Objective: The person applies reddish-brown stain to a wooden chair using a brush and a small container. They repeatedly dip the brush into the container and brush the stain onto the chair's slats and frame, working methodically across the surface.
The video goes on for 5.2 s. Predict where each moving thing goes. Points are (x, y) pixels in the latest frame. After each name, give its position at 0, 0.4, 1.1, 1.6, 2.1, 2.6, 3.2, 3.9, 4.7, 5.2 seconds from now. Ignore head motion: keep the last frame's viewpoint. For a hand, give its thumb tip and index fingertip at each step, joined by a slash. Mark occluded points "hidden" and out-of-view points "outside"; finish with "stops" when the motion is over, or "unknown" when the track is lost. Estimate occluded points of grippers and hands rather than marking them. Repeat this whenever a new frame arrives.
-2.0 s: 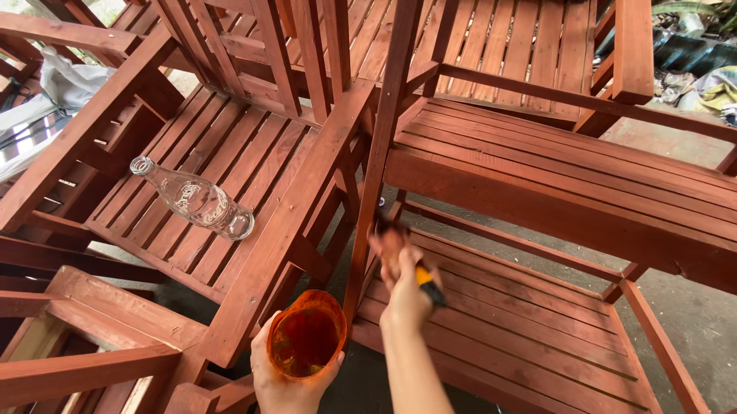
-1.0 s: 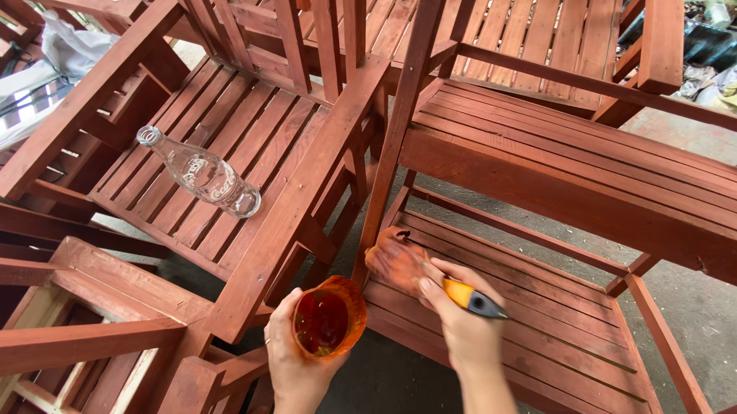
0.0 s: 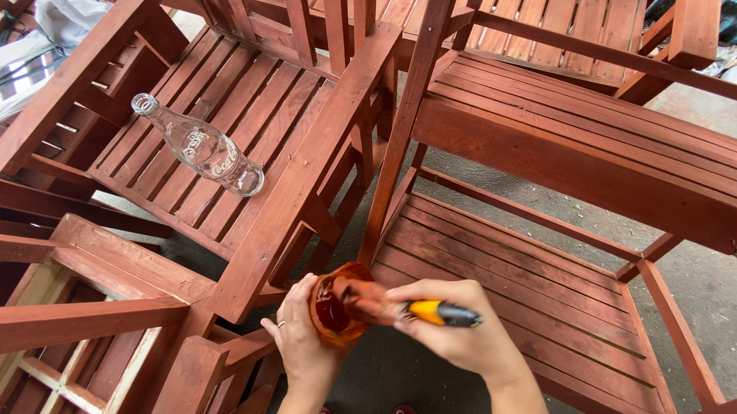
orange plastic stain cup: (342, 304) (321, 313) (323, 318) (315, 314) (314, 317) (306, 321) (308, 348) (304, 358) stops
paintbrush with yellow and black handle: (401, 307) (426, 288) (394, 292) (438, 231) (446, 207) (399, 295) (370, 329) (388, 343) (387, 346) (374, 348)
left hand: (365, 327)/(309, 272) (343, 336)/(291, 290) (345, 341)/(293, 294) (340, 335)/(287, 291) (338, 342)/(282, 292) (332, 342)/(274, 299) (330, 371)/(281, 323) (323, 383)/(287, 335) stops
right hand: (400, 328)/(387, 304) (427, 286)/(435, 283) (391, 284)/(395, 283) (440, 231)/(443, 230) (461, 206)/(453, 207) (400, 290)/(405, 289) (370, 332)/(376, 323) (384, 337)/(388, 334) (386, 341)/(390, 340) (378, 343)/(379, 342)

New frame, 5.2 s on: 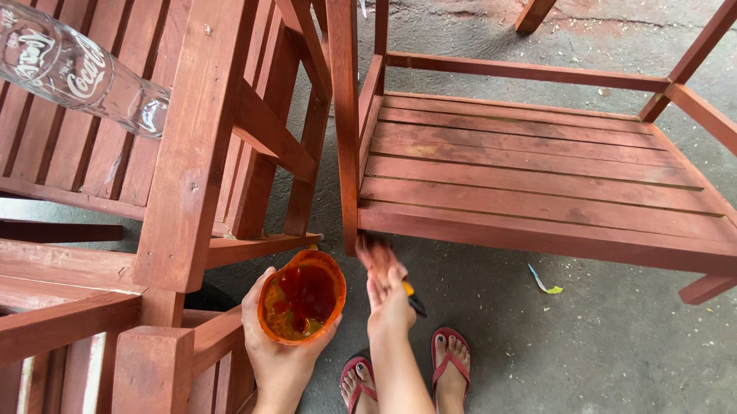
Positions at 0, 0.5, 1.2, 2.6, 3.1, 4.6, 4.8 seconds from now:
orange plastic stain cup: (302, 298) (298, 300) (292, 320) (348, 287) (376, 214) hidden hidden
paintbrush with yellow and black handle: (390, 274) (345, 243) (361, 289) (521, 205) outside hidden hidden
left hand: (336, 317)/(270, 273) (335, 322)/(262, 275) (327, 339)/(252, 293) (398, 300)/(247, 251) (439, 234)/(259, 148) unknown
right hand: (393, 266)/(394, 266) (353, 255)/(338, 238) (364, 312)/(344, 289) (530, 200)/(533, 176) outside unknown

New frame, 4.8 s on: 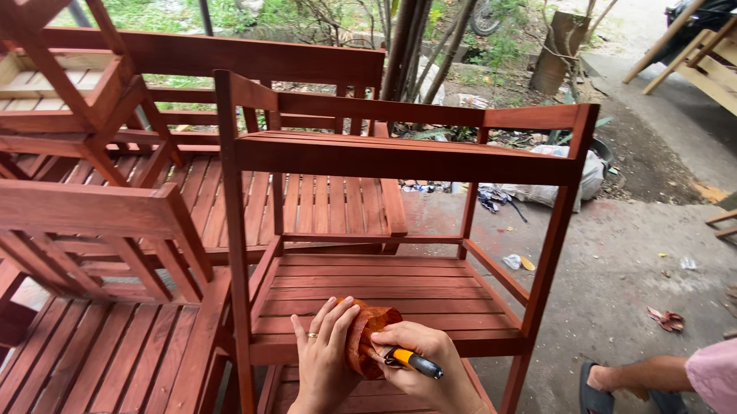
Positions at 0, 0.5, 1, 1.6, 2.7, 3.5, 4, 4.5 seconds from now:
orange plastic stain cup: (371, 339) (405, 328) (328, 333) (232, 366) (201, 361) (194, 365) (186, 375) (193, 372)
paintbrush with yellow and black handle: (393, 353) (469, 360) (405, 299) (285, 226) (286, 300) (280, 332) (281, 329) (303, 310)
left hand: (372, 353)/(353, 306) (417, 355)/(387, 293) (341, 353)/(297, 306) (222, 365)/(196, 348) (227, 377)/(165, 338) (220, 385)/(160, 346) (214, 394)/(148, 355) (222, 389)/(157, 352)
right hand: (377, 355)/(375, 334) (459, 363)/(459, 340) (412, 293)/(408, 293) (287, 217)/(287, 224) (282, 291)/(285, 298) (271, 325)/(279, 321) (271, 327)/(276, 318) (297, 315)/(299, 314)

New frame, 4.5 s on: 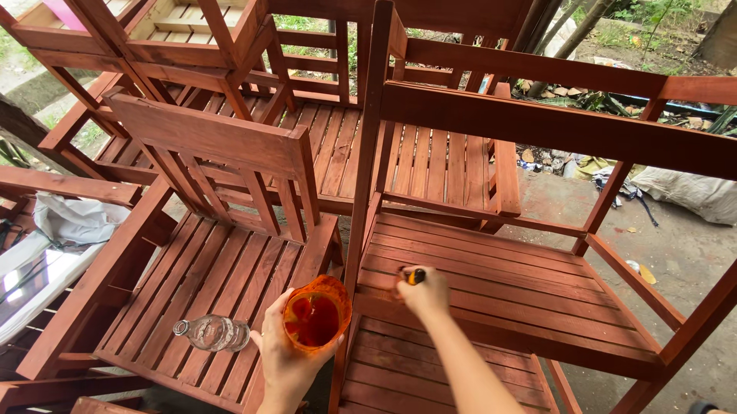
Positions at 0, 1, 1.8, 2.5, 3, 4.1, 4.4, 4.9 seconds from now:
orange plastic stain cup: (316, 316) (424, 314) (504, 329) (511, 326) (509, 331) (446, 358) (434, 368) (443, 382)
paintbrush with yellow and black handle: (408, 278) (580, 328) (615, 360) (608, 334) (600, 382) outside outside (559, 375)
left hand: (338, 338)/(288, 291) (441, 342)/(402, 287) (522, 360)/(483, 296) (524, 354)/(489, 292) (515, 361)/(493, 295) (453, 389)/(431, 317) (441, 399)/(416, 330) (456, 411)/(418, 347)
right hand: (402, 282)/(403, 281) (575, 328)/(597, 324) (622, 377)/(600, 349) (599, 339)/(603, 317) (591, 394)/(580, 360) outside/(528, 393) outside/(508, 398) (568, 378)/(562, 360)

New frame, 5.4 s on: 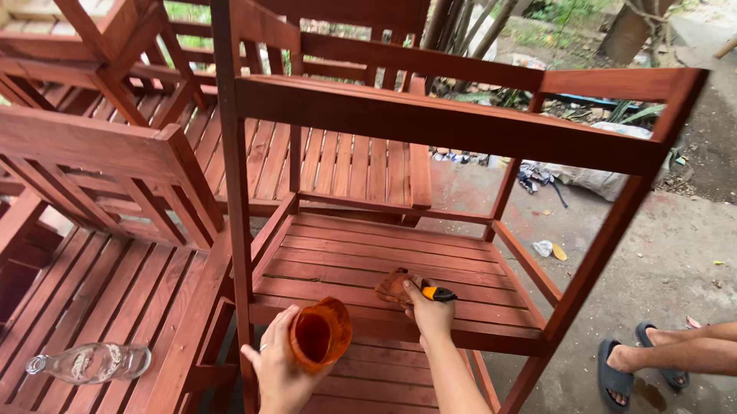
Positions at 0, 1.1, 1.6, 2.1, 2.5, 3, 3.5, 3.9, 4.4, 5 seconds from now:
orange plastic stain cup: (320, 334) (316, 290) (352, 289) (376, 290) (393, 298) (401, 299) (419, 303) (416, 299) (397, 301) (257, 324)
paintbrush with yellow and black handle: (413, 290) (483, 314) (440, 328) (452, 342) (468, 335) (524, 309) (521, 297) (527, 299) (524, 335) (316, 279)
left hand: (334, 357)/(292, 303) (326, 314)/(295, 267) (363, 311)/(331, 266) (386, 314)/(357, 266) (404, 322)/(374, 274) (411, 322)/(381, 271) (430, 330)/(399, 274) (426, 326)/(397, 272) (408, 326)/(377, 271) (281, 343)/(228, 308)
right hand: (407, 284)/(414, 282) (476, 309)/(489, 302) (438, 338)/(436, 316) (465, 362)/(449, 336) (479, 354)/(466, 332) (521, 316)/(522, 304) (515, 300)/(517, 294) (516, 299)/(516, 292) (524, 345)/(523, 328) (305, 283)/(308, 276)

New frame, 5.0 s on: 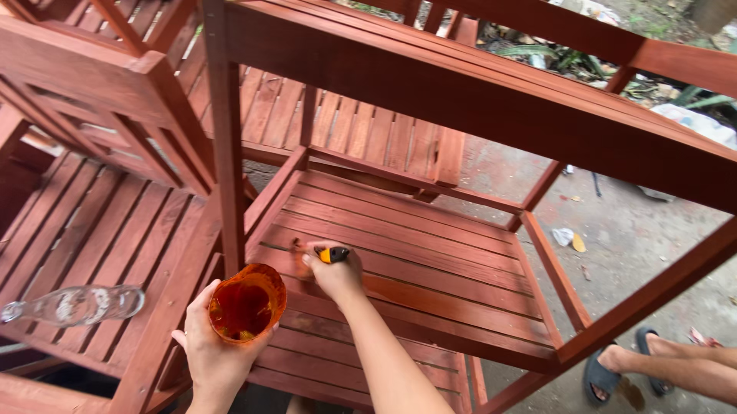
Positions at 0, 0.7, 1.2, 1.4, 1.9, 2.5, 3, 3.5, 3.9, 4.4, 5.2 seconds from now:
orange plastic stain cup: (246, 305) (245, 295) (232, 293) (236, 295) (248, 291) (258, 289) (290, 272) (313, 275) (273, 274) (219, 305) (197, 295)
paintbrush with yellow and black handle: (319, 255) (396, 274) (392, 267) (441, 278) (344, 248) (317, 244) (386, 257) (338, 286) (365, 256) (310, 244) (302, 244)
left hand: (272, 326)/(216, 284) (270, 316)/(213, 274) (258, 314)/(200, 274) (260, 314)/(205, 273) (274, 308)/(217, 270) (281, 308)/(225, 266) (309, 294)/(260, 240) (308, 287)/(285, 243) (297, 294)/(239, 246) (244, 322)/(180, 288) (225, 312)/(166, 275)
right hand: (306, 258)/(310, 250) (391, 271)/(397, 266) (384, 265)/(391, 256) (430, 275)/(437, 263) (339, 252)/(340, 237) (308, 249)/(311, 235) (377, 267)/(374, 244) (328, 300)/(311, 278) (355, 266)/(352, 243) (305, 243)/(310, 239) (301, 244)/(307, 238)

